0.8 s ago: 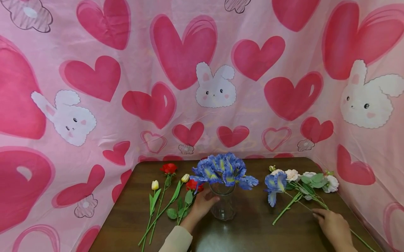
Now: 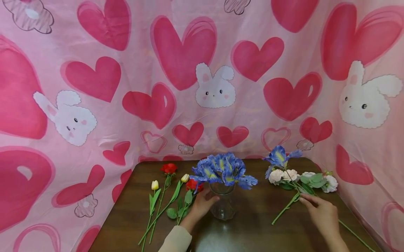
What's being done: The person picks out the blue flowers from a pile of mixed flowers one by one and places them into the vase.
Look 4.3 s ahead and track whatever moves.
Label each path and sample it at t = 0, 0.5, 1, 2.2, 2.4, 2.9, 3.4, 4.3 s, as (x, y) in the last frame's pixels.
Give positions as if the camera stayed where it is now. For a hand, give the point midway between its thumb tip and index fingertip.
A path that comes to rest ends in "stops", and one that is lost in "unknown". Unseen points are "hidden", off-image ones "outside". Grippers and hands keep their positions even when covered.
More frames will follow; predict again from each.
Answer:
blue iris flower: (279, 158) (277, 149) (267, 144) (230, 146) (225, 148) (216, 157) (212, 162) hidden
left hand: (218, 192) (218, 194) (215, 193) (221, 201) (224, 199) (224, 180) (220, 175) unknown
right hand: (303, 199) (287, 192) (272, 188) (242, 191) (237, 193) (230, 198) (228, 202) (232, 203)

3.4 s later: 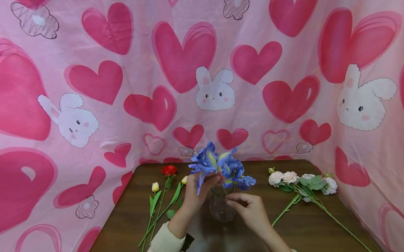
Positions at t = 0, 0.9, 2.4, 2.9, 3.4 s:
blue iris flower: (211, 162) hidden (221, 186) (222, 190) hidden

